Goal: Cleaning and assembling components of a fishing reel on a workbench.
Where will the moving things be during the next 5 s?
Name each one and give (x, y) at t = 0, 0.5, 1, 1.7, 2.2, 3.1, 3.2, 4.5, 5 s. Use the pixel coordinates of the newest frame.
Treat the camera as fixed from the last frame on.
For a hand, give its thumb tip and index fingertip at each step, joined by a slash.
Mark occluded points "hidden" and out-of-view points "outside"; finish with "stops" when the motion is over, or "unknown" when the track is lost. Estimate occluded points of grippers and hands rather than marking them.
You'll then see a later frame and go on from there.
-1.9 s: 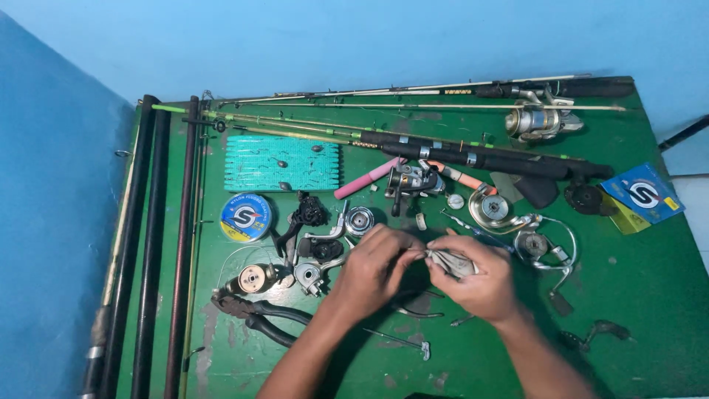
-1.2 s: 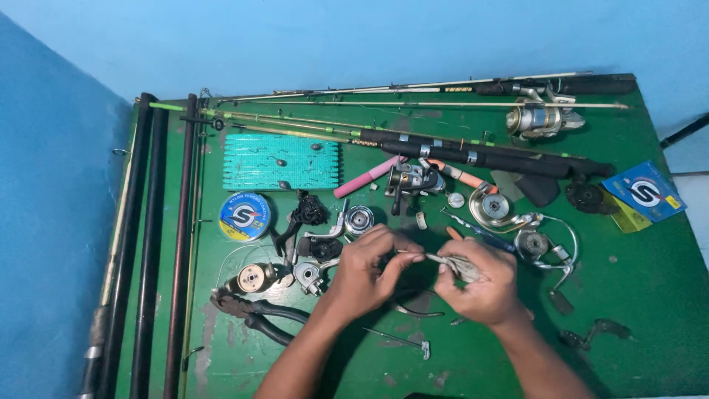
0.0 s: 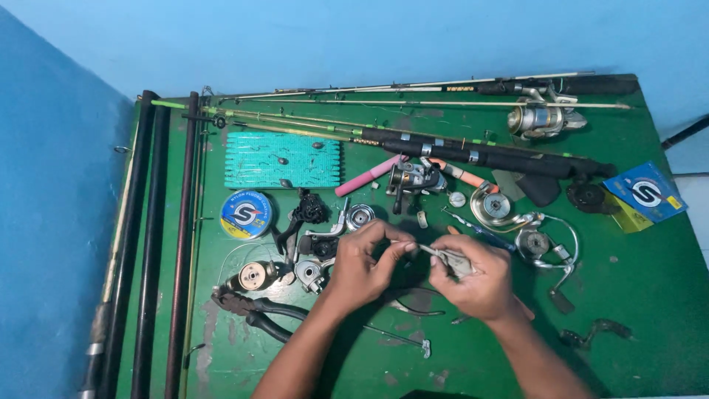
left hand: (413, 242)/(410, 243) (414, 242)/(410, 242) (413, 240)/(410, 240) (423, 253)/(421, 249) (421, 251)/(420, 249) (424, 254)/(419, 254) (423, 251)/(415, 251) stops

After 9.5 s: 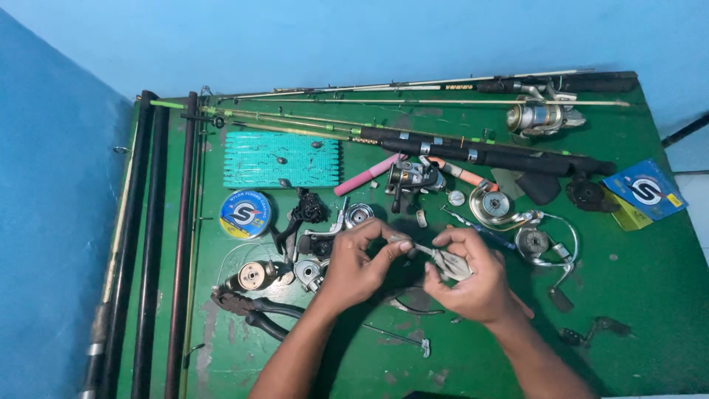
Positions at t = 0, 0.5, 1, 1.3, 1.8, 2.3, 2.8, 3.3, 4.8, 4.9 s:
grey cleaning cloth: (451, 264) (450, 266) (452, 263) (449, 263) (448, 262) (449, 263) (437, 258) (444, 260) (487, 238) (494, 235)
small metal ring bearing: hidden hidden hidden hidden hidden hidden hidden (430, 254) (386, 256) (372, 255)
left hand: (410, 242)/(402, 246) (416, 249)/(406, 254) (416, 249)/(406, 254) (415, 249)/(404, 254) (411, 245)/(401, 250) (413, 244)/(403, 249) (413, 244)/(404, 248) (430, 266)/(422, 244) (392, 264)/(380, 245) (380, 261)/(368, 243)
right hand: (425, 267)/(432, 249) (422, 260)/(426, 242) (433, 255)/(426, 250) (424, 259)/(427, 248) (418, 253)/(422, 242) (411, 271)/(426, 239) (444, 242)/(427, 245) (434, 257)/(430, 248) (505, 222)/(492, 228) (499, 216)/(500, 216)

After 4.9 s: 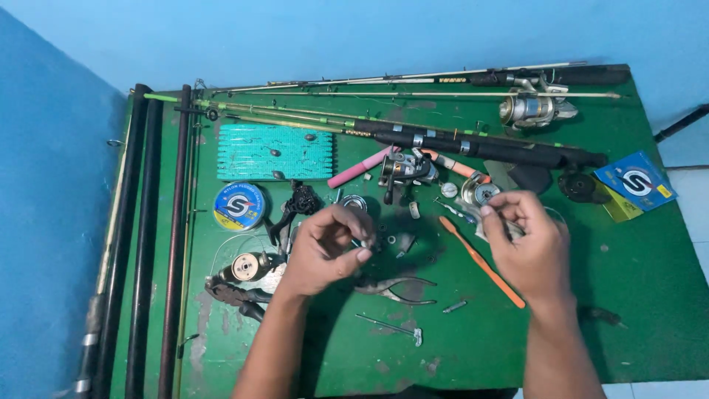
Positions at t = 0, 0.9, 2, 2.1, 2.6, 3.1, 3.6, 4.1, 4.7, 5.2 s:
grey cleaning cloth: (485, 225) (495, 246) (515, 252) stops
small metal ring bearing: (364, 244) hidden (376, 267) stops
silver reel body with foot: (284, 269) (284, 269) (284, 269) (307, 279) (277, 326) (328, 257) (326, 229) (306, 216) (305, 204) (306, 206)
left hand: (373, 251)/(362, 234) (394, 267)/(384, 270) (316, 300)/(307, 263) (309, 301)/(305, 262) (294, 311)/(292, 286) (302, 221)/(346, 210) (298, 215)/(345, 199) (277, 212)/(327, 190) (281, 206)/(312, 179) (287, 206)/(316, 184)
right hand: (491, 209)/(493, 208) (487, 252)/(509, 236) (444, 320)/(444, 289) (444, 317)/(444, 285) (450, 310)/(453, 279) (425, 252)/(425, 246) (390, 247)/(388, 236) (380, 243)/(379, 234) (418, 223)/(412, 219) (389, 296)/(395, 288)

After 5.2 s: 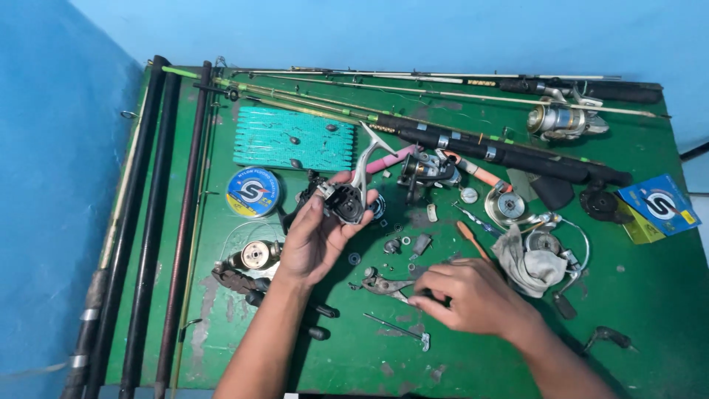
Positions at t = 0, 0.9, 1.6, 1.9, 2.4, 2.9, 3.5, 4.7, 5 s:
small metal ring bearing: (389, 267) (389, 267) (389, 267) (389, 267) (389, 267) (389, 267) (389, 267) (401, 247) (405, 240)
silver reel body with foot: (346, 202) (300, 206) (326, 221) (277, 221) (321, 247) (348, 276) (358, 260) stops
small metal pinion shaft: (465, 314) (465, 314) (465, 314) (465, 314) (465, 314) (465, 314) (462, 314) (449, 260) (447, 259)
left hand: (319, 199)/(348, 178) (293, 209)/(303, 177) (326, 232)/(341, 208) (283, 238)/(300, 200) (328, 256)/(342, 246) (340, 262)/(345, 235) (354, 255)/(350, 228) (421, 241)/(412, 232) (412, 251)/(412, 231)
right hand: (413, 301)/(420, 294) (418, 301)/(431, 300) (445, 246)/(445, 238) (405, 266)/(403, 256) (433, 236)/(435, 227) (470, 268)/(468, 265) (466, 319)/(467, 314) (471, 257)/(466, 249) (470, 269)/(470, 253)

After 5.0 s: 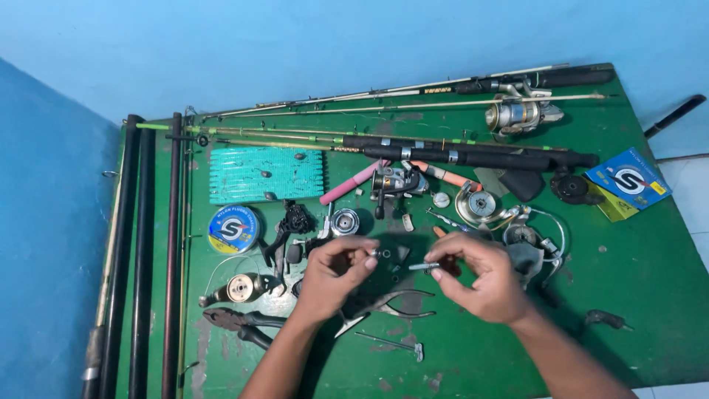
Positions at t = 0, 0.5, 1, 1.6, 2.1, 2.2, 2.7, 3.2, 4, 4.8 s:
small metal ring bearing: (373, 254) (387, 266) (391, 270) (398, 269) (400, 270) (401, 271) (396, 266) (398, 263) stops
small metal pinion shaft: (423, 266) (411, 268) (404, 269) (391, 270) (399, 271) (401, 272) (398, 266) (399, 263) stops
left hand: (375, 263)/(374, 245) (387, 274)/(384, 260) (391, 277)/(390, 264) (393, 276)/(391, 258) (391, 266)/(391, 263) (391, 266)/(392, 263) (392, 268)/(391, 261) (389, 267)/(389, 259) (385, 263)/(389, 252) (307, 311)/(310, 263)
right hand: (430, 274)/(427, 259) (424, 274)/(425, 265) (413, 275)/(414, 266) (401, 274)/(402, 262) (395, 273)/(393, 253) (390, 282)/(392, 253) (405, 272)/(402, 261) (410, 268)/(406, 257) (403, 268)/(401, 252) (404, 264)/(400, 250)

